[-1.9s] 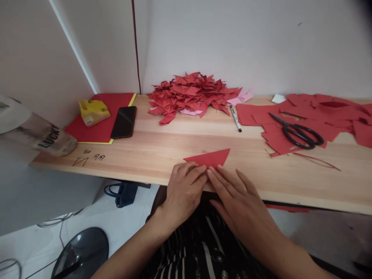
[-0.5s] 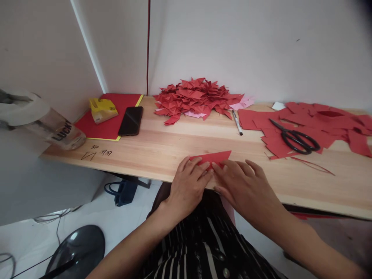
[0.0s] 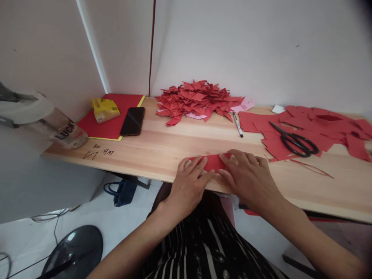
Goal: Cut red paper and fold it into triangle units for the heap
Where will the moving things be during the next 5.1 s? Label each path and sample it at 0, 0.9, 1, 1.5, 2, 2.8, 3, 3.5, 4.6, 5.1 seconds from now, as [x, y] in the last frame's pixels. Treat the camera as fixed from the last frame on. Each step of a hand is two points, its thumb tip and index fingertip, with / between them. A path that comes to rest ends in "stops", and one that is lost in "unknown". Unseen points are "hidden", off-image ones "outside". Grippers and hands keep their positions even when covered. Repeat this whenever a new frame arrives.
folded red paper piece: [213, 162] [216, 163] [216, 163] [215, 174] [213, 172] [212, 170] [212, 171] [211, 170] [209, 167] [213, 170]
left hand: [204, 179]/[215, 172] [209, 175]/[213, 162] [206, 176]/[209, 163] [206, 186]/[209, 172] [206, 182]/[207, 165] [200, 187]/[211, 174] [199, 188]/[211, 175] [199, 187]/[211, 175] [204, 190]/[211, 177] [199, 191]/[211, 176]
right hand: [220, 168]/[220, 156] [229, 171]/[227, 155] [229, 173]/[228, 157] [222, 185]/[217, 176] [223, 180]/[215, 178] [220, 166]/[222, 173] [219, 166]/[221, 172] [217, 163]/[222, 170] [212, 183]/[205, 165] [217, 191]/[214, 168]

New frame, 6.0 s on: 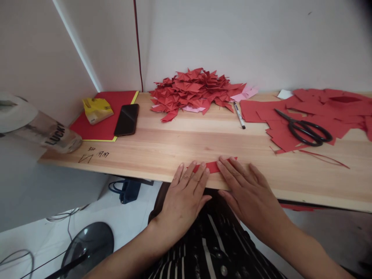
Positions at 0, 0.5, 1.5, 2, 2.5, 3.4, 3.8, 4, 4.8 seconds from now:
folded red paper piece: [213, 167] [216, 165] [217, 165] [212, 167] [214, 165] [211, 171] [219, 164] [213, 171] [209, 137]
left hand: [211, 196]/[210, 172] [207, 193]/[209, 170] [201, 192]/[207, 171] [192, 192]/[203, 175] [193, 192]/[203, 173] [203, 164]/[211, 150] [206, 197]/[213, 177] [207, 197]/[212, 178] [191, 141]/[203, 134]
right hand: [220, 189]/[218, 164] [206, 194]/[205, 166] [208, 198]/[206, 168] [224, 191]/[220, 166] [206, 195]/[201, 169] [217, 223]/[204, 200] [211, 196]/[204, 170] [218, 185]/[215, 162] [220, 141]/[209, 130]

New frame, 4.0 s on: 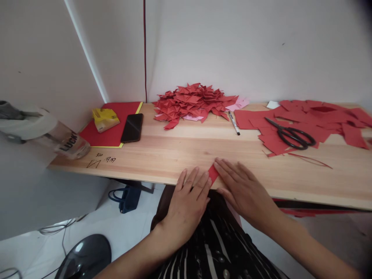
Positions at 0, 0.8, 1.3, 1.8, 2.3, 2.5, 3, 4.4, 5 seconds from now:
folded red paper piece: [213, 174] [208, 142] [207, 131] [204, 132] [203, 131] [204, 131] [204, 132] [203, 132] [203, 136]
left hand: [208, 198]/[213, 180] [193, 146]/[202, 139] [206, 129]/[204, 127] [203, 130]/[202, 129] [200, 130]/[199, 127] [201, 131]/[200, 125] [202, 130]/[201, 126] [201, 129]/[200, 130] [199, 133]/[201, 134]
right hand: [218, 186]/[214, 165] [218, 145]/[207, 136] [209, 128]/[219, 136] [208, 131]/[206, 131] [209, 129]/[205, 132] [212, 125]/[203, 129] [212, 133]/[203, 129] [212, 132]/[207, 134] [208, 131]/[210, 136]

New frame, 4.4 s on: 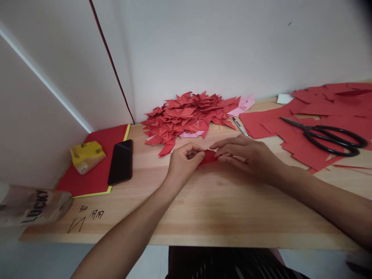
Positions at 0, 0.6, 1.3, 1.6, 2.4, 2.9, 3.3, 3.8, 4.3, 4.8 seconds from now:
folded red paper piece: [210, 157] [210, 161] [211, 162] [214, 164] [215, 166] [218, 167] [220, 169] [220, 172] [217, 168] [215, 165]
left hand: [206, 153]/[205, 154] [204, 158]/[206, 158] [207, 161]/[208, 157] [209, 162]/[211, 158] [220, 172]/[218, 161] [215, 165]/[217, 167] [216, 169]/[219, 166] [218, 167]/[216, 171] [212, 157]/[209, 162] [212, 178]/[215, 170]
right hand: [222, 157]/[215, 158] [215, 152]/[219, 157] [217, 152]/[216, 157] [221, 159]/[221, 165] [223, 166]/[230, 174] [223, 165]/[226, 172] [222, 164]/[231, 171] [221, 164]/[226, 172] [217, 155]/[218, 161] [221, 168]/[214, 166]

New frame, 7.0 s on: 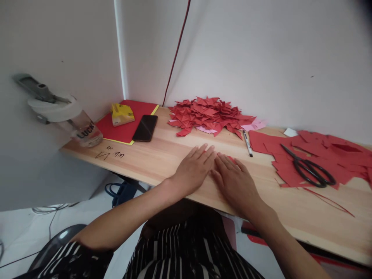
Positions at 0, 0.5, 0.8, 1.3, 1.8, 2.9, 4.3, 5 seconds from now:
left hand: [208, 167]/[212, 154] [210, 169]/[215, 158] [212, 163]/[216, 157] [215, 163]/[216, 163] [216, 161]/[213, 165] [210, 158]/[209, 161] stops
right hand: [213, 170]/[214, 157] [221, 168]/[218, 164] [221, 166]/[218, 164] [222, 164]/[219, 163] [221, 162]/[220, 166] [220, 161]/[222, 164] [224, 163]/[221, 162] [221, 161]/[222, 162]

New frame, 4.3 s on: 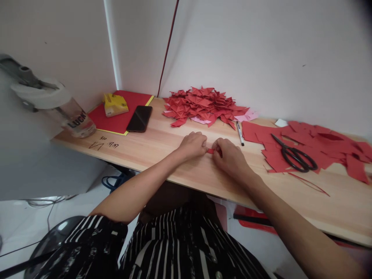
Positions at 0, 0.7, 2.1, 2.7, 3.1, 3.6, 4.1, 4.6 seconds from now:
left hand: [204, 148]/[203, 149] [204, 147]/[202, 150] [205, 147]/[202, 150] [207, 149]/[203, 150] [206, 149]/[203, 150] [208, 143]/[203, 148] [208, 150]/[212, 151] [209, 149]/[212, 150]

